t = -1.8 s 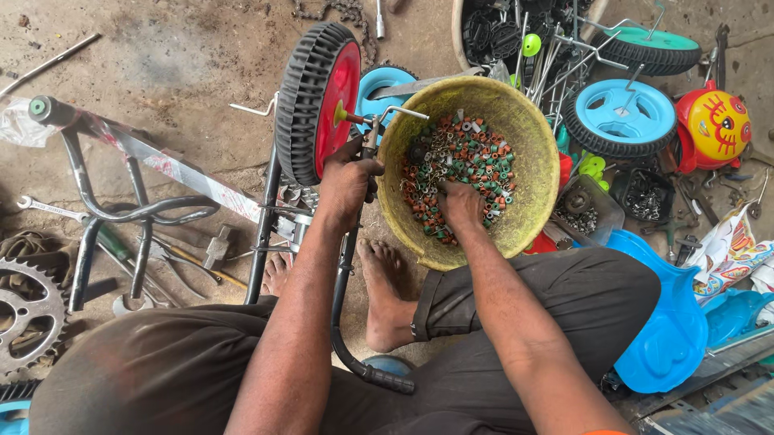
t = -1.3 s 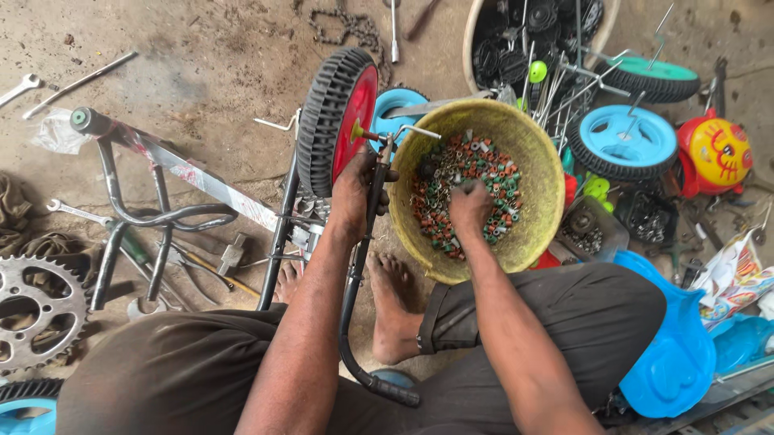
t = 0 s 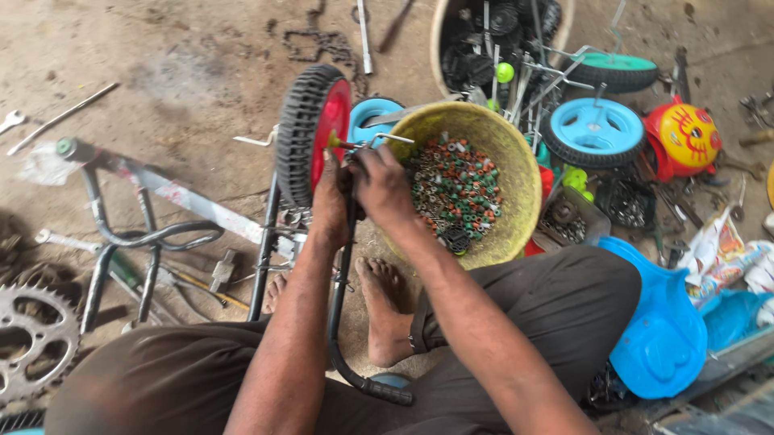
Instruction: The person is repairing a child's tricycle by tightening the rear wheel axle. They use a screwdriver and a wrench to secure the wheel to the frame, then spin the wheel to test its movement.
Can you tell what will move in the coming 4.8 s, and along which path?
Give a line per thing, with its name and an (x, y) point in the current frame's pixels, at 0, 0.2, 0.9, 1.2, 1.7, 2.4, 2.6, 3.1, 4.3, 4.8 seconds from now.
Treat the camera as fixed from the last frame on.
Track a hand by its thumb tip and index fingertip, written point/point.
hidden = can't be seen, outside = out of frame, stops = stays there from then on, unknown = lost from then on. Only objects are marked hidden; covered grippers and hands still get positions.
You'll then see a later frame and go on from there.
tricycle frame with red wheel: (285, 242) (284, 245) (302, 248) (301, 249) (305, 238) (299, 239) stops
left hand: (324, 151)/(362, 167) (324, 157)/(367, 168) (382, 193)/(379, 173) (385, 196)/(387, 185) (381, 193)/(385, 183) (377, 194)/(386, 180) (377, 194)/(386, 182) (377, 195)/(384, 181) (378, 186)/(385, 172) (376, 187)/(381, 173)
right hand: (354, 168)/(355, 155) (421, 179)/(430, 168) (454, 208)/(454, 201) (443, 202)/(446, 196) (443, 207)/(443, 206) (370, 171)/(368, 162) (371, 170)/(379, 165) (378, 163)/(380, 141) (381, 172)/(383, 143) (370, 163)/(369, 156)

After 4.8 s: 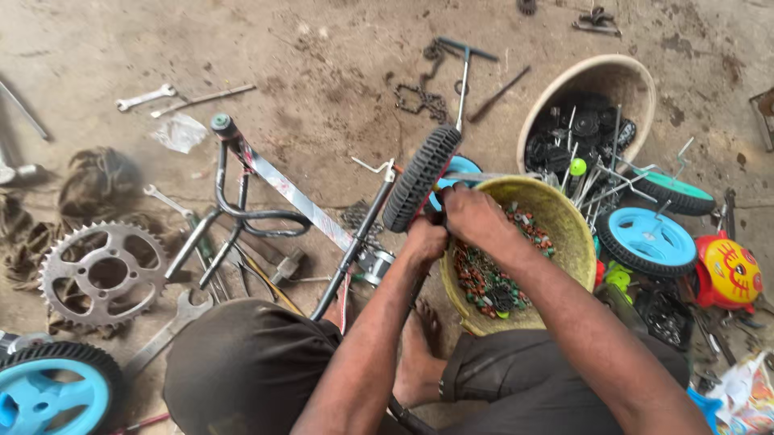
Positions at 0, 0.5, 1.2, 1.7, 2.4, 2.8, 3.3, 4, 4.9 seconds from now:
tricycle frame with red wheel: (363, 254) (355, 234) (348, 198) (307, 221) (325, 188) (316, 198) (321, 212) (304, 186) (321, 213)
left hand: (450, 229)/(456, 218) (459, 170)/(448, 175) (331, 107)/(317, 102) (245, 164)/(227, 170) (193, 179)/(172, 157) (192, 199)/(149, 173) (275, 173)/(167, 188) (310, 337)/(285, 323) (215, 245)/(185, 232)
right hand: (456, 206)/(456, 200) (479, 216)/(469, 227) (409, 155)/(393, 149) (401, 143)/(398, 149) (443, 111)/(423, 106) (412, 129)/(397, 134) (394, 136)/(378, 142) (401, 137)/(384, 154) (314, 171)/(308, 169)

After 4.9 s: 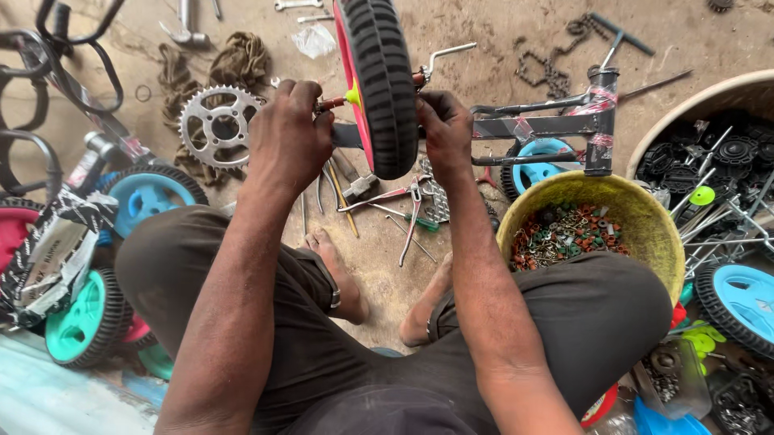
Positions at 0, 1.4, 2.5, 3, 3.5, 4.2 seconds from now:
tricycle frame with red wheel: (411, 130) (440, 128) (470, 144) (467, 155) (462, 137) (468, 153)
green-handled screwdriver: (416, 220) (416, 220) hidden hidden (534, 229) (511, 200)
left hand: (331, 116)/(317, 98) (366, 109)/(348, 76) (486, 181)/(471, 146) (452, 154)/(430, 128) (457, 111)/(454, 100) (456, 145)/(431, 116)
right hand: (419, 100)/(415, 101) (419, 150)/(417, 152) (438, 261)/(442, 263) (444, 266)/(441, 268) (520, 255)/(512, 232) (495, 221)/(506, 204)

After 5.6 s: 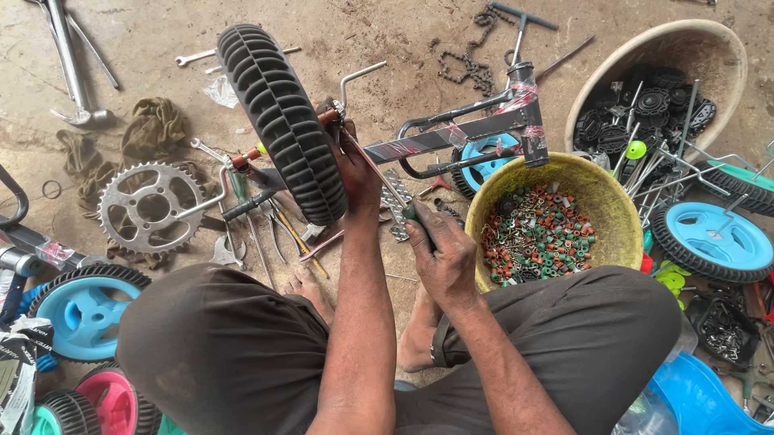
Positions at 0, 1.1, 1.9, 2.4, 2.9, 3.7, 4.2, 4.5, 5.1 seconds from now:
green-handled screwdriver: (406, 208) (396, 221) (389, 227) (395, 216) (398, 217) (397, 223) (397, 214) (392, 214) (369, 194)
left hand: (346, 122)/(337, 113) (351, 131)/(337, 118) (352, 130)/(334, 119) (347, 132)/(339, 121) (347, 132)/(339, 121) (347, 135)/(336, 118) (355, 132)/(339, 117) (351, 131)/(337, 117) (343, 140)/(333, 118)
right hand: (409, 225)/(415, 204) (408, 228)/(417, 210) (394, 226)/(384, 222) (395, 229)/(401, 213) (404, 226)/(399, 215) (406, 222)/(411, 215) (406, 220)/(400, 220) (397, 221)/(394, 218) (442, 160)/(424, 169)

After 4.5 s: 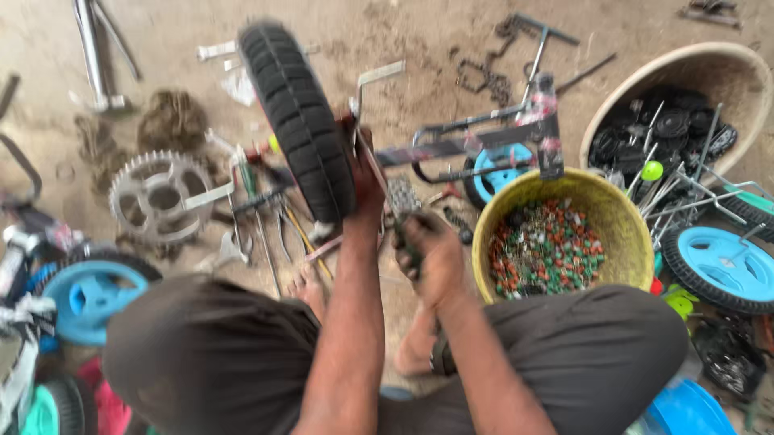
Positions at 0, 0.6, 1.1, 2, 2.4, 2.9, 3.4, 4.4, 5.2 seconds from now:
tricycle frame with red wheel: (387, 157) (390, 164) (389, 155) (382, 166) (388, 166) (384, 169) (387, 167) (401, 183) (339, 247)
green-handled screwdriver: (398, 222) (377, 201) (439, 158) (415, 235) (406, 227) (403, 231) (404, 229) (391, 241) (353, 243)
left hand: (363, 137)/(350, 124) (354, 146)/(346, 124) (336, 143)/(322, 124) (353, 131)/(342, 122) (356, 129)/(345, 126) (358, 128)/(352, 126) (356, 129)/(349, 123) (403, 187)/(395, 169) (25, 206)/(17, 192)
right hand: (402, 230)/(399, 226) (450, 172)/(433, 179) (436, 156)/(433, 146) (418, 247)/(425, 220) (406, 244)/(418, 224) (400, 245)/(409, 230) (400, 243)/(412, 227) (341, 246)/(389, 197) (312, 234)/(340, 193)

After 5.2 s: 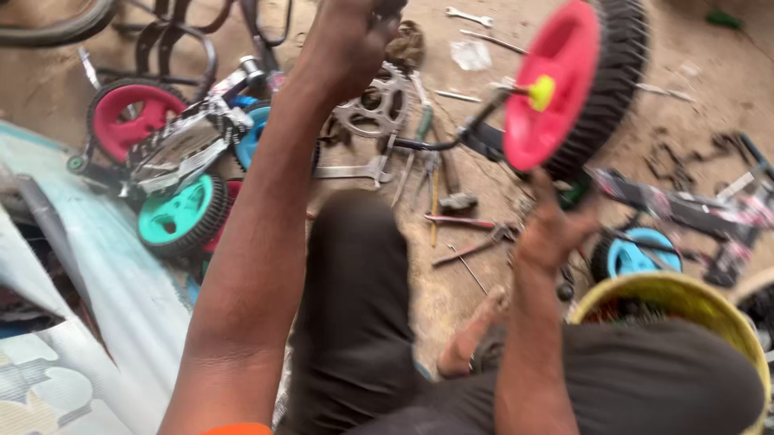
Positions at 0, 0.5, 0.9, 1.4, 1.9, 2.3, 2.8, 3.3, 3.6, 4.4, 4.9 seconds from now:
tricycle frame with red wheel: (587, 179) (569, 155) (575, 164) (589, 184) (598, 192) (616, 195) (667, 194) stops
green-handled screwdriver: (573, 193) (563, 180) (550, 198) (536, 218) (503, 222) (522, 231) (550, 244) (550, 244) (550, 244) hidden hidden
red-handled screwdriver: hidden (293, 188) (302, 227) (343, 219) (451, 199) (584, 258) (625, 259) (591, 290) (750, 336) (724, 317) hidden
clear plastic wrapper: hidden hidden (350, 155) (487, 96) (562, 146) outside outside outside outside stops
left hand: (385, 29)/(381, 19) (326, 212)/(329, 209) (339, 167)/(338, 153) (468, 117)/(490, 39) (531, 132)/(552, 58) (667, 103)/(681, 122) outside (725, 158)/(733, 172) (746, 201)/(741, 214) (662, 273)/(659, 269) (631, 184)/(649, 171)
right hand: (536, 171)/(578, 158) (541, 163)/(566, 164) (514, 181)/(538, 177) (495, 199)/(546, 190) (489, 201)/(557, 180) (510, 215)/(536, 203) (603, 292)/(603, 267) (559, 316)/(549, 301) (699, 357)/(740, 343) (714, 349)/(754, 315) (513, 242)/(525, 243)

